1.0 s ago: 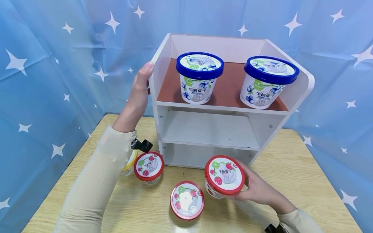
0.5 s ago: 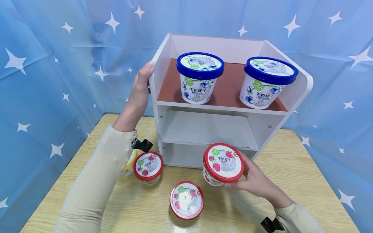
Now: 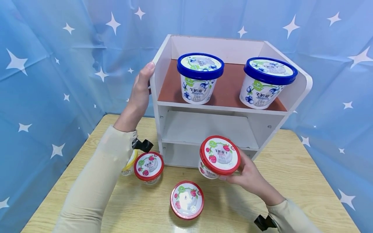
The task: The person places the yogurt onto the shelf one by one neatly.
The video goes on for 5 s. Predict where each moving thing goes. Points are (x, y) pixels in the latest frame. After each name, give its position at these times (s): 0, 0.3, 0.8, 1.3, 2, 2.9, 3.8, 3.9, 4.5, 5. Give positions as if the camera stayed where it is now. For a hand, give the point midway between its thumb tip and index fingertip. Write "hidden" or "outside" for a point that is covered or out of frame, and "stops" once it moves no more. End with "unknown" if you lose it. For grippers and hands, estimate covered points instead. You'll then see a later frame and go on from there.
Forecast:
yogurt cup with red lid: (219, 157) (218, 156) (212, 150) (209, 144) (206, 135) (200, 130) (196, 127) (195, 127) (194, 125) (192, 124)
right hand: (227, 160) (225, 158) (221, 153) (216, 149) (213, 141) (211, 134) (207, 130) (206, 130) (204, 127) (203, 126)

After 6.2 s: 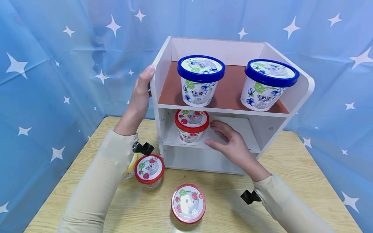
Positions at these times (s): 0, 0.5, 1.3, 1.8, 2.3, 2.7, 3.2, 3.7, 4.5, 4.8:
right hand: (214, 131) (220, 137) (225, 157) (217, 177) (209, 188) (206, 197) (200, 202) (195, 203) stops

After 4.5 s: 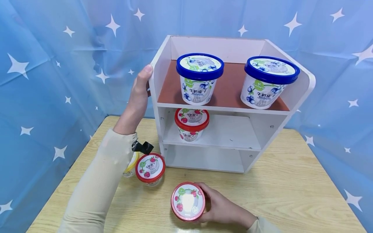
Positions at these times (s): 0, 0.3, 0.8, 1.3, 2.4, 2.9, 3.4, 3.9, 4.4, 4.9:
yogurt cup with red lid: (188, 202) (188, 202) (197, 196) (213, 177) (246, 142) (243, 138) (243, 135) (242, 132) (241, 128) (241, 128)
right hand: (195, 202) (197, 202) (207, 193) (224, 177) (253, 148) (254, 142) (253, 140) (253, 138) stops

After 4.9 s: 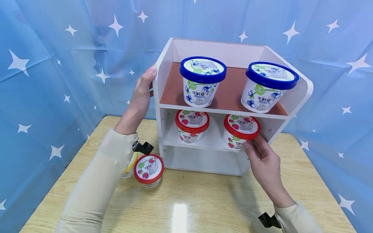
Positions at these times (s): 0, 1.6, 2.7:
right hand: (252, 139) (288, 133) (302, 103)

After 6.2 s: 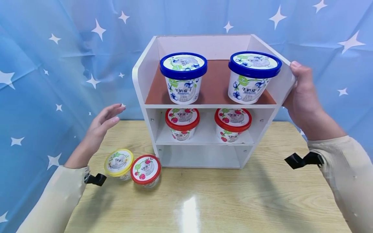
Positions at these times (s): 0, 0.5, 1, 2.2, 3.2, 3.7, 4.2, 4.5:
yogurt cup with yellow lid: (119, 164) (119, 164) (119, 164) (119, 164) (120, 164) (121, 163) (119, 159) (118, 155)
left hand: (124, 111) (117, 123) (112, 134) (118, 158) (122, 165) (124, 165) (123, 162) (121, 157)

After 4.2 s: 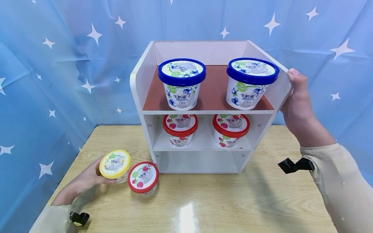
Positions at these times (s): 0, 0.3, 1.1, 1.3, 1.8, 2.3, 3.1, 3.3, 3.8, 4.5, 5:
yogurt cup with yellow lid: (115, 166) (114, 161) (115, 156) (114, 155) (120, 156) (135, 159) (149, 163) (157, 170) (173, 178) (181, 174) (184, 172)
left hand: (119, 168) (117, 164) (117, 161) (118, 160) (123, 159) (138, 161) (154, 167) (161, 173) (176, 180) (183, 177) (188, 176)

